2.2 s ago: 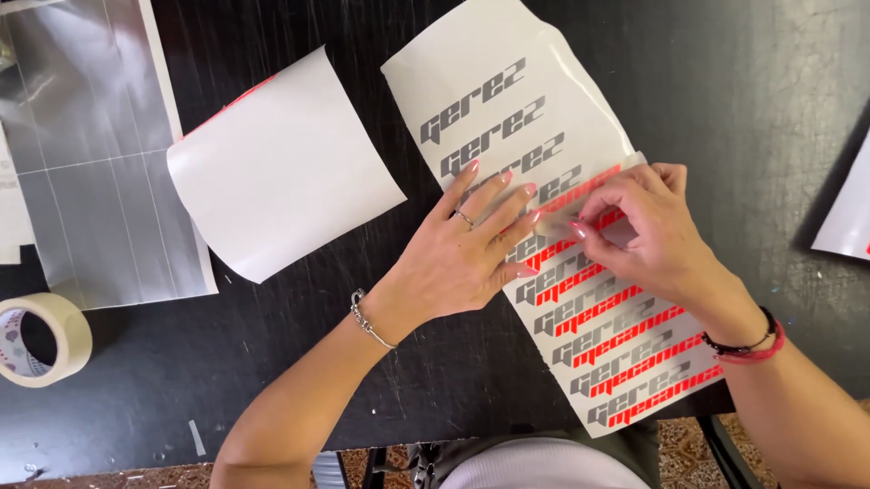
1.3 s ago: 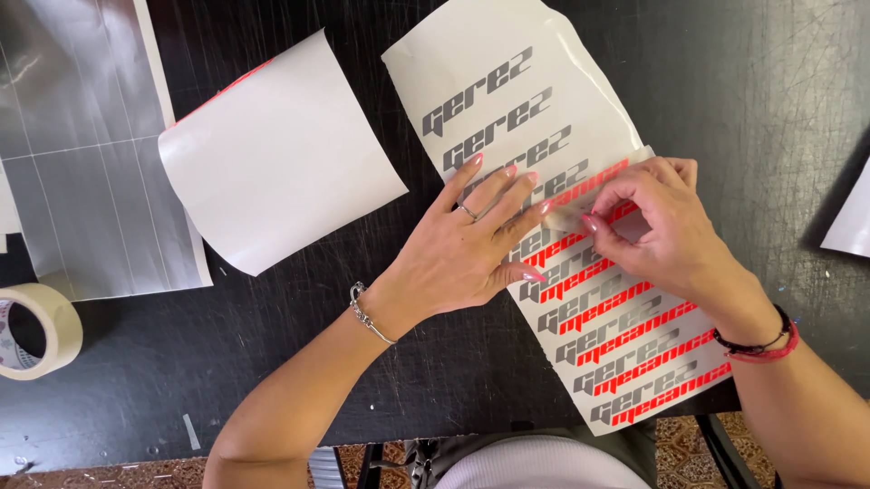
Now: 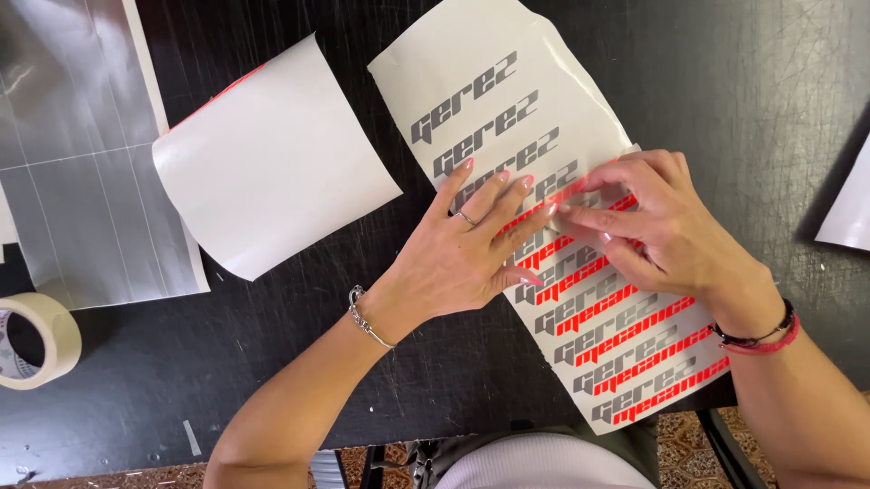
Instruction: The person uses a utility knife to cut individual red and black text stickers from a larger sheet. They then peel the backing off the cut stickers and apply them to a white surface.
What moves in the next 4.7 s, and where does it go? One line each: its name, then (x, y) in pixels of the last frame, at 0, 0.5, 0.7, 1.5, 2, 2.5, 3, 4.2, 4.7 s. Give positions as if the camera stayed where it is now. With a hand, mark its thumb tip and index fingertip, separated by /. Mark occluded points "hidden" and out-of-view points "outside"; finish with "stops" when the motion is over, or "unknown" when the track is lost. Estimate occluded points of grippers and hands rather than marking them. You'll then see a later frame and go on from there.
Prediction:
left hand: (540, 276)/(548, 204) (544, 275)/(540, 204) (538, 269)/(542, 204) (542, 264)/(548, 200) (544, 265)/(549, 193) (546, 279)/(548, 203) (545, 279)/(548, 205) (546, 284)/(551, 201) (559, 282)/(565, 198)
right hand: (600, 223)/(562, 215) (615, 212)/(565, 208) (615, 211)/(566, 210) (606, 215)/(568, 205) (623, 216)/(582, 210) (611, 221)/(569, 204) (639, 212)/(587, 202) (641, 219)/(588, 213) (631, 217)/(587, 207)

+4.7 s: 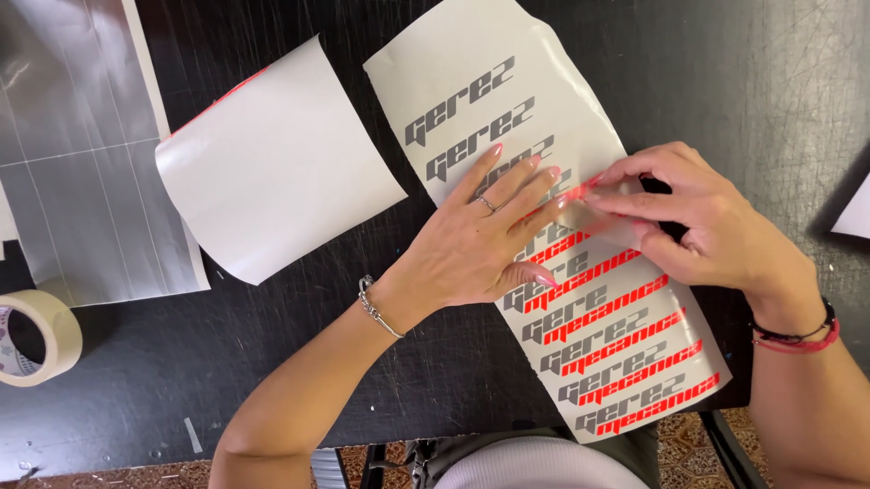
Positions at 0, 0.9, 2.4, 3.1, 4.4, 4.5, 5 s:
strip of masking tape: (583, 208) (577, 206) (581, 204) (586, 204) (601, 197) stops
left hand: (556, 284)/(564, 196) (554, 285)/(558, 195) (558, 283)/(558, 194) (552, 282)/(562, 192) (559, 271)/(565, 196) (550, 262)/(570, 188) (562, 273)/(577, 195)
right hand: (632, 215)/(587, 205) (574, 203)/(586, 194) (593, 200)/(595, 202) (596, 212)/(610, 216) (615, 207)/(634, 215) (612, 212)/(632, 218) (612, 210)/(632, 222)

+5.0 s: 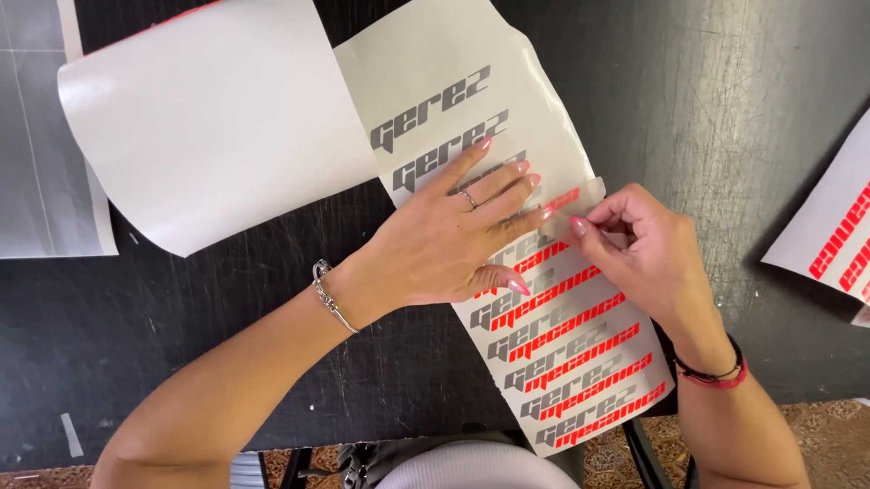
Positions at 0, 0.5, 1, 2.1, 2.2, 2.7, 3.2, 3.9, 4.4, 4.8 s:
strip of masking tape: (570, 213) (572, 212) (569, 211) (571, 207) (572, 207) (566, 211) (568, 212) (573, 209) (585, 209) (590, 207)
left hand: (531, 288)/(551, 209) (522, 272)/(545, 209) (532, 293)/(544, 201) (545, 279)/(572, 192) (543, 278)/(568, 197) (551, 291)/(551, 197) (549, 287)/(549, 199) (549, 281)/(554, 200) (546, 276)/(556, 188) (548, 285)/(566, 196)
right hand: (578, 225)/(596, 238) (586, 231)/(607, 237) (585, 225)/(599, 231) (586, 211)/(607, 221) (585, 213)/(606, 220) (583, 215)/(606, 228) (585, 212)/(605, 227) (593, 210)/(614, 227) (609, 205)/(633, 221) (609, 199)/(629, 216)

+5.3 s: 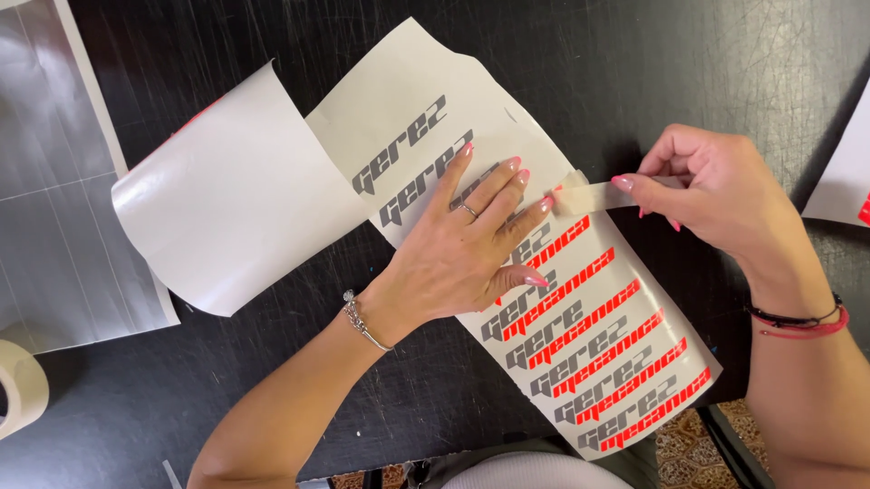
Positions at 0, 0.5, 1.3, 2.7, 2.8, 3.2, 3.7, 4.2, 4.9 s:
strip of masking tape: (602, 196) (597, 199) (603, 196) (604, 196) (606, 195) (621, 190) (668, 150) (649, 201) (770, 147)
left hand: (543, 286)/(545, 202) (547, 287)/(552, 196) (542, 287)/(553, 186) (548, 286)/(546, 198) (548, 288)/(546, 197) (550, 287)/(547, 197) (543, 278)/(550, 186) (524, 267)/(541, 162) (482, 284)/(454, 219)
right hand: (620, 181)/(647, 192) (614, 188)/(639, 200) (620, 183)/(648, 195) (624, 183)/(650, 194) (625, 183)/(652, 194) (643, 175)/(668, 184) (695, 133)/(713, 148) (684, 215)/(585, 191) (829, 148)/(678, 138)

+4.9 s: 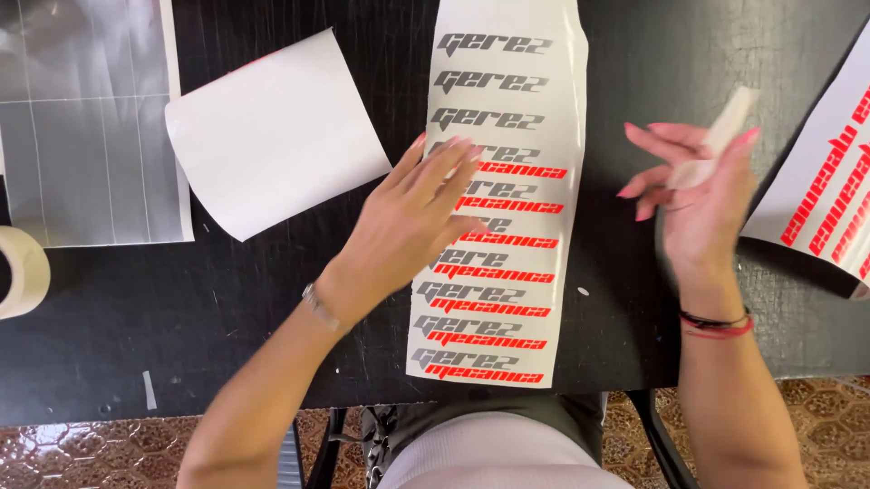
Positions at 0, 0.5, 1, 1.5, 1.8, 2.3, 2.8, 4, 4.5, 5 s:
strip of masking tape: (715, 141) (507, 355) (476, 391) (507, 337) (498, 311) (466, 323) (450, 315) (178, 62) (244, 106) (255, 86)
small curled white backing sheet with red lettering: (276, 133) (276, 133) (276, 133) (276, 133) (276, 133) (276, 133) (276, 133) (299, 134) (353, 156) (358, 156)
left hand: (484, 224)/(476, 157) (504, 389)/(502, 338) (439, 420)/(425, 414) (476, 345)/(491, 308) (470, 301)/(480, 312) (429, 288)/(476, 321) (440, 316)/(439, 287) (148, 114)/(67, 43) (222, 156)/(162, 114) (233, 102)/(189, 82)
right hand: (751, 139)/(653, 134) (503, 365)/(496, 386) (538, 378)/(511, 352) (535, 322)/(536, 347) (539, 313)/(528, 326) (508, 380)/(498, 366) (489, 425)/(476, 367) (249, 49)/(272, 58) (287, 73)/(307, 80) (301, 64)/(311, 64)

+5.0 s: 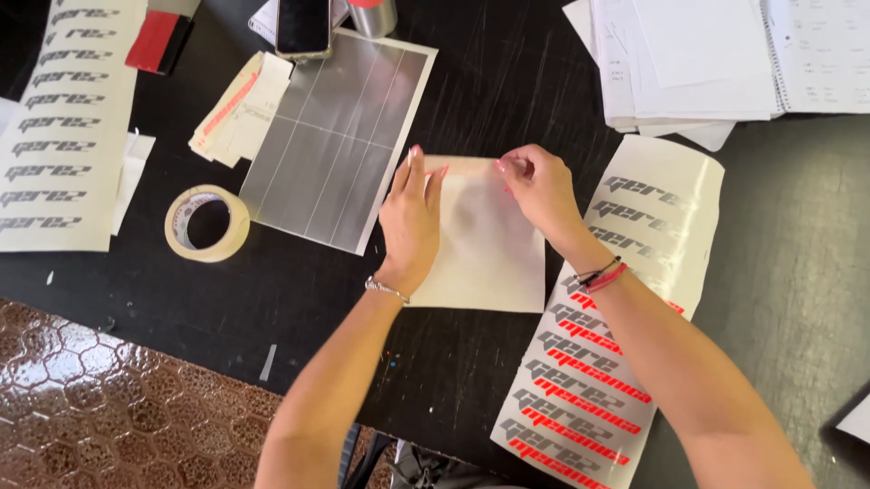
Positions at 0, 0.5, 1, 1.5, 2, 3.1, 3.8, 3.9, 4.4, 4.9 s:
strip of masking tape: (461, 166) (465, 181) (464, 184) (461, 184) (463, 185) (460, 179) (467, 186) (468, 184) (485, 191) (478, 190)
small curled white backing sheet with red lettering: (476, 235) (482, 252) (482, 254) (479, 254) (482, 254) (481, 252) (492, 258) stops
left hand: (443, 171)/(421, 149) (453, 187)/(415, 168) (462, 191)/(415, 176) (465, 197)/(400, 168) (491, 230)/(454, 176) (475, 218)/(466, 178) (500, 229)/(490, 185) (501, 226)/(500, 188) (528, 240)/(527, 195) (527, 236)/(511, 190)
right hand: (500, 162)/(503, 164) (499, 179)/(512, 180) (500, 179)/(511, 181) (502, 179)/(513, 181) (521, 152)/(526, 158) (520, 217)/(524, 235) (542, 174)/(552, 192) (529, 220)/(549, 225) (546, 225)/(561, 212) (563, 217)/(523, 194)

